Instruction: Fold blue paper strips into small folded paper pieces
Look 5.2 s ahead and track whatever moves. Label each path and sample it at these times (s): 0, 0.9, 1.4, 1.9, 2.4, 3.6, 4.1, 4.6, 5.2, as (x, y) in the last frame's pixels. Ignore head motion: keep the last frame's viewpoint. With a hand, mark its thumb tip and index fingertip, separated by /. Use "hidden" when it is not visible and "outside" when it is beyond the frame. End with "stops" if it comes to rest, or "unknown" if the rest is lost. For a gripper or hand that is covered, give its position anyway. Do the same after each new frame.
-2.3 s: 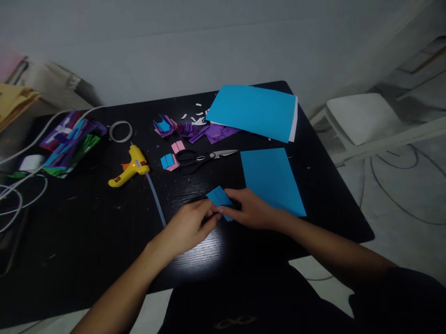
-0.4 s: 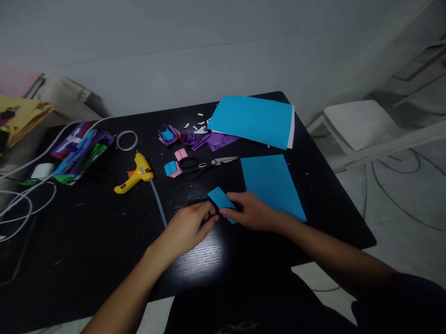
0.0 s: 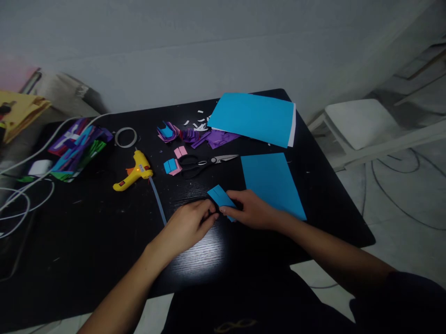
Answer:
folded blue paper strip: (224, 201) (223, 201) (222, 200) (223, 200) (223, 200) (226, 202) (227, 202) (227, 202) (229, 219)
left hand: (215, 215)/(215, 216) (216, 217)/(216, 218) (215, 215)/(214, 217) (215, 214)/(214, 217) (216, 213)/(215, 215) (215, 207)/(215, 211) stops
right hand: (221, 209)/(223, 212) (220, 210)/(226, 213) (220, 208)/(226, 212) (219, 209)/(223, 212) (220, 208)/(223, 211) (218, 208)/(226, 212) (219, 208)/(231, 213) (219, 206)/(232, 213) (217, 222)/(223, 225)

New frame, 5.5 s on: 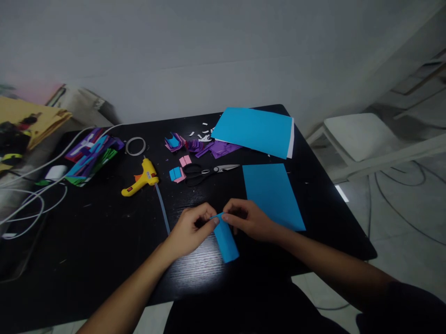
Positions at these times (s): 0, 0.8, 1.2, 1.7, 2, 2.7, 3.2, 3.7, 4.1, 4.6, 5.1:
folded blue paper strip: (225, 238) (216, 237) (216, 235) (216, 237) (216, 239) (214, 238) (218, 240) (221, 242) (217, 241) (217, 241) (213, 241)
left hand: (217, 218)/(215, 224) (216, 219)/(221, 214) (214, 213)/(214, 211) (215, 213)/(214, 213) (217, 215)/(214, 214) (215, 215)/(214, 214) (217, 216)/(215, 215) stops
right hand: (220, 217)/(225, 220) (220, 214)/(223, 221) (221, 218)/(218, 207) (220, 218)/(218, 213) stops

